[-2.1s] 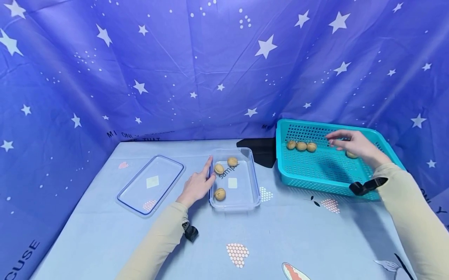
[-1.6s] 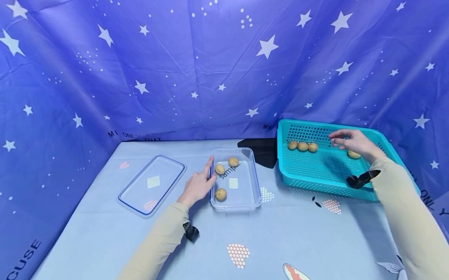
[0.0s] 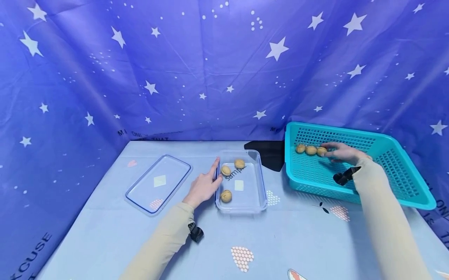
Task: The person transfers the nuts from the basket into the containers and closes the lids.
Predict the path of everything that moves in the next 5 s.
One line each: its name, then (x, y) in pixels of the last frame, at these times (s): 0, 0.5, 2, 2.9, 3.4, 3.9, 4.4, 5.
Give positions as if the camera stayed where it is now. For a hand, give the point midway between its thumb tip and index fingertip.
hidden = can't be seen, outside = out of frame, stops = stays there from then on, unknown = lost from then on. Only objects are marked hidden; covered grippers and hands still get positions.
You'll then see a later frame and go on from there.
brown walnut: (321, 152) (321, 155) (310, 142) (291, 146) (276, 152) (259, 166) (248, 175) (245, 198)
right hand: (326, 150) (323, 155) (314, 140) (296, 144) (280, 151) (262, 166) (251, 175) (246, 180)

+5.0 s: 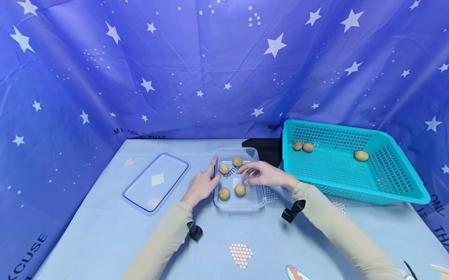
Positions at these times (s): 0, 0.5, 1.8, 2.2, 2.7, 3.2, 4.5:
right hand: (244, 178) (250, 175) (287, 157) (299, 153) (311, 148) (327, 145) (361, 145)

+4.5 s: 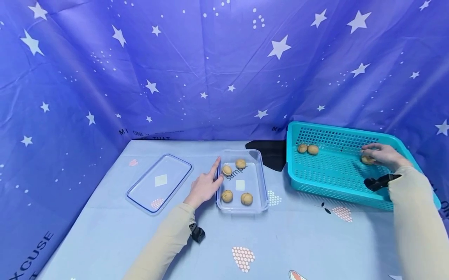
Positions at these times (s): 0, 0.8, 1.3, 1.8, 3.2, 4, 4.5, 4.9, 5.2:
brown walnut: (368, 159) (359, 162) (353, 163) (352, 159) (330, 150) (307, 149) (289, 152) (279, 155) (268, 164)

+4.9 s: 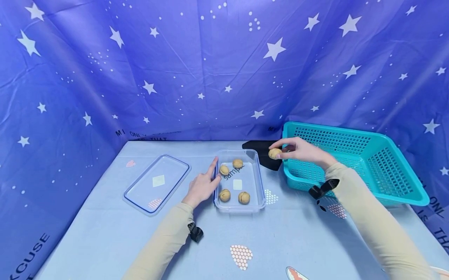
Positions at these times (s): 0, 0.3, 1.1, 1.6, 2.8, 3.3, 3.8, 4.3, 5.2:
brown walnut: (275, 153) (265, 161) (232, 177) stops
right hand: (277, 153) (266, 161) (255, 172) (262, 167) (290, 153) (300, 149) (308, 145) (313, 144) (314, 143)

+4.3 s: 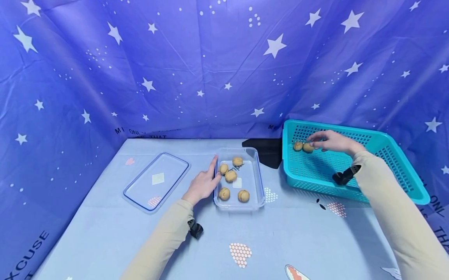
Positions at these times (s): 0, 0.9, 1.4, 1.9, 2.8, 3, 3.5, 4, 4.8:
brown walnut: (308, 148) (308, 148) (307, 147) (307, 150) (307, 144) (306, 142) (303, 142) (298, 142) (290, 145)
right hand: (313, 142) (314, 142) (312, 146) (311, 148) (312, 144) (311, 141) (308, 141) (304, 141) (296, 144)

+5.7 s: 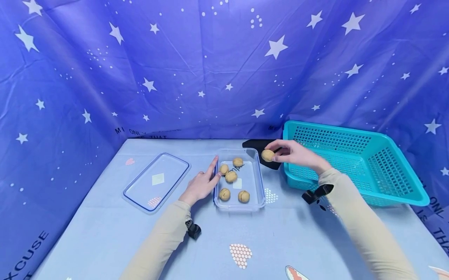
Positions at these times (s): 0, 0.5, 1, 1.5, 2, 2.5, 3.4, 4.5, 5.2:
brown walnut: (268, 156) (256, 163) (247, 172) (233, 186) stops
right hand: (273, 154) (261, 163) (252, 172) (251, 176) (254, 173) (262, 167) (289, 141) (303, 140) (305, 140)

